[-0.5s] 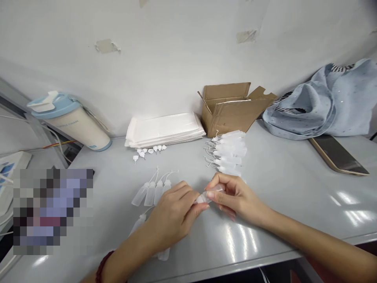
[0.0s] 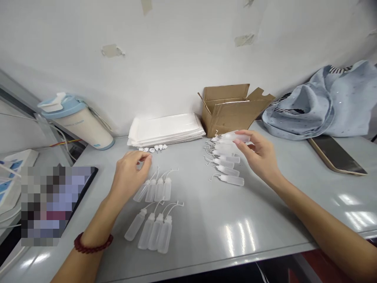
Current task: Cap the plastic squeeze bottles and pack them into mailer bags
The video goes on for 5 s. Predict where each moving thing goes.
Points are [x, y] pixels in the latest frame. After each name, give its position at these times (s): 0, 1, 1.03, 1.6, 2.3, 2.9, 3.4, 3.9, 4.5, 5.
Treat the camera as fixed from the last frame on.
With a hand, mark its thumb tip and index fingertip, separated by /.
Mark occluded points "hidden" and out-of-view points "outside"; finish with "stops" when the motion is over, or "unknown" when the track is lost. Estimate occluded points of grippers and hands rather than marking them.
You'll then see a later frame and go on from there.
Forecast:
translucent squeeze bottle: [165, 236] [165, 236] [165, 236] [164, 234] [205, 188] [210, 193] [212, 197] [211, 196] [212, 200] [210, 205]
white needle-tip cap: [140, 158] [143, 161] [142, 161] [142, 158] [170, 171] [196, 189] [203, 196] [201, 193] [202, 201] hidden
left hand: [149, 158]/[152, 160] [144, 161]/[143, 162] [144, 162]/[143, 162] [143, 160]/[143, 162] [173, 170]/[173, 169] [196, 194]/[201, 188] [194, 202]/[208, 195] [198, 201]/[202, 202] [199, 208]/[201, 205] [201, 200]/[188, 227]
right hand: [236, 140]/[234, 135] [214, 180]/[206, 181] [210, 184]/[203, 186] [160, 237]/[182, 245] [201, 191]/[211, 197] [211, 192]/[201, 202] [209, 192]/[208, 210] [209, 193]/[203, 206] [207, 192]/[220, 209] [209, 208]/[202, 213]

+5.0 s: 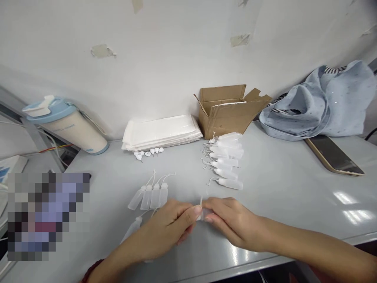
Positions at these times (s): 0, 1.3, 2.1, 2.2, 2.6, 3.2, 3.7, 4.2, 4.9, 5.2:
translucent squeeze bottle: [207, 213] [212, 191] [210, 205] [209, 205] [211, 209] [208, 207] [207, 206] [212, 208] [207, 201] [209, 201]
white needle-tip cap: hidden [192, 257] [196, 199] [196, 200] [198, 205] [197, 204] [197, 205] [198, 206] [195, 202] [197, 204]
left hand: [198, 207]/[184, 237] [190, 274]/[196, 260] [198, 200]/[197, 194] [197, 200]/[199, 193] [198, 207]/[201, 208] [196, 200]/[188, 215] [198, 203]/[195, 216] [196, 210]/[205, 210] [198, 204]/[193, 223] [199, 200]/[198, 224]
right hand: [206, 216]/[199, 220] [209, 179]/[207, 198] [206, 194]/[189, 197] [204, 194]/[187, 197] [203, 195]/[210, 214] [204, 198]/[197, 208] [203, 199]/[201, 203] [204, 193]/[204, 202] [208, 202]/[201, 199] [208, 200]/[200, 199]

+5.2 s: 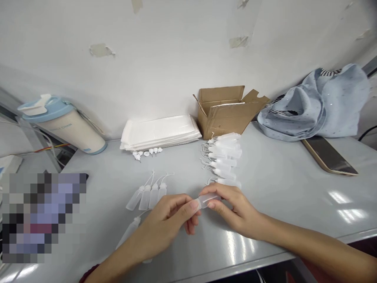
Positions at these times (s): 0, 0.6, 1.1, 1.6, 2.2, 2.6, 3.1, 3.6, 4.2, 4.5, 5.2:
translucent squeeze bottle: [209, 201] [206, 202] [206, 204] [206, 200] [206, 203] [216, 176] [227, 168] [225, 165] hidden hidden hidden
white needle-tip cap: [197, 204] [198, 205] [197, 208] [197, 203] [197, 207] [201, 174] [216, 171] hidden hidden hidden hidden
white needle-tip cap: [137, 157] [137, 157] [137, 157] [137, 157] [137, 157] [137, 157] [137, 157] [137, 160] [130, 166] [137, 163] [142, 168]
left hand: [198, 200]/[198, 224] [201, 200]/[197, 225] [202, 202]/[204, 224] [198, 196]/[200, 219] [199, 207]/[192, 231] [175, 179]/[178, 187] [132, 161]/[134, 155] [136, 161]/[139, 156] [136, 163]/[139, 162] [149, 159]/[144, 160] [156, 160]/[153, 165]
right hand: [207, 200]/[200, 199] [205, 194]/[203, 209] [206, 197]/[201, 207] [204, 189]/[214, 209] [204, 193]/[216, 211] [214, 181]/[212, 174] [222, 166]/[223, 166] [224, 163]/[221, 162] [207, 177]/[204, 172] [174, 193]/[177, 193] [170, 184]/[179, 195]

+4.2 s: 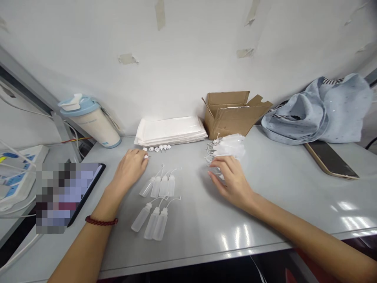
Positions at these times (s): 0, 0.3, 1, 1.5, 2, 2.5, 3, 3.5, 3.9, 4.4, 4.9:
translucent squeeze bottle: [171, 186] [171, 186] [180, 177] [207, 175] [200, 188] [202, 184] [205, 182] [208, 184] [208, 187] [202, 179] [203, 181]
white needle-tip cap: [146, 156] [155, 153] [161, 155] [183, 171] [190, 170] [191, 171] [193, 175] [197, 178] [198, 181] [193, 176] [193, 177]
left hand: [148, 157]/[150, 157] [160, 153]/[155, 155] [168, 154]/[165, 158] [187, 172]/[189, 173] [188, 171]/[191, 169] [190, 173]/[193, 174] [193, 181]/[199, 182] [195, 181]/[195, 194] [197, 185]/[192, 204] [193, 181]/[189, 193] [195, 183]/[188, 200]
right hand: [213, 172]/[210, 167] [182, 184]/[185, 185] [179, 177]/[187, 187] [206, 180]/[209, 180] [199, 188]/[198, 191] [201, 178]/[198, 187] [205, 173]/[209, 193] [204, 171]/[203, 181] [204, 171]/[204, 180] [203, 175]/[203, 184] [204, 183]/[200, 180]

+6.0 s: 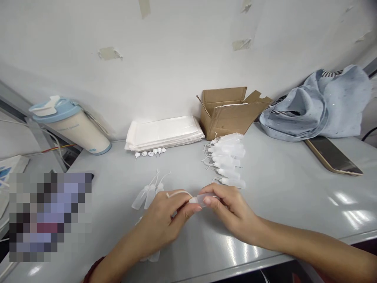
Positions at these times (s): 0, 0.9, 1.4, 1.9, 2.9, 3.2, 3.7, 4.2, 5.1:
translucent squeeze bottle: [206, 199] [207, 194] [205, 195] [218, 168] [219, 173] stops
translucent squeeze bottle: [154, 256] [154, 256] [154, 256] [154, 256] [154, 256] [154, 256] [162, 233] [195, 193] [203, 193]
white needle-tip cap: [193, 201] [193, 195] [192, 197] [206, 166] hidden hidden hidden hidden hidden
white needle-tip cap: [137, 155] [137, 155] [137, 155] [137, 155] [135, 160] [147, 166] [153, 169] [178, 185] [191, 189]
left hand: [197, 201]/[184, 220] [190, 192]/[187, 216] [193, 202]/[189, 211] [138, 162]/[142, 158] [139, 160]/[142, 158] [154, 164]/[158, 163] [162, 165]/[161, 161] [182, 183]/[185, 185] [190, 192]/[196, 190]
right hand: [204, 196]/[201, 203] [207, 198]/[197, 190] [202, 193]/[199, 202] [214, 171]/[212, 165] [206, 184]/[205, 186] [159, 252]/[180, 254] [167, 235]/[180, 243] [193, 196]/[198, 197] [194, 198]/[199, 201]

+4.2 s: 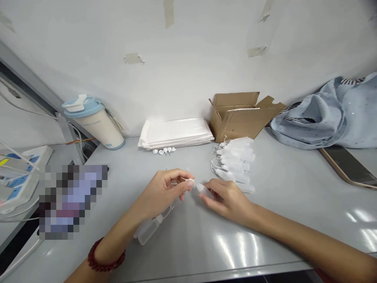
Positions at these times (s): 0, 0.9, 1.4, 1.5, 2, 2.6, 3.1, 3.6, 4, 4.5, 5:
translucent squeeze bottle: [206, 191] [212, 192] [214, 190] [212, 193] [215, 190] [213, 196] [215, 197] [214, 198] [212, 197] [223, 174] [232, 168]
white needle-tip cap: [191, 182] [204, 185] [206, 185] [206, 187] [203, 188] [205, 193] [206, 194] [208, 194] [208, 194] [215, 171] [223, 167]
left hand: [193, 181]/[195, 183] [200, 190]/[205, 189] [201, 185]/[195, 203] [203, 187]/[194, 209] [202, 193]/[203, 195] [201, 190]/[197, 211] [202, 196]/[197, 211] [204, 190]/[195, 218] [206, 190]/[199, 217] [176, 168]/[175, 179] [150, 161]/[160, 150]
right hand: [201, 194]/[206, 197] [204, 196]/[207, 200] [207, 196]/[212, 193] [208, 198]/[211, 195] [206, 197]/[214, 195] [217, 195]/[213, 198] [205, 202]/[217, 202] [210, 207]/[211, 201] [213, 190]/[214, 201] [220, 169]/[223, 179] [229, 165]/[227, 164]

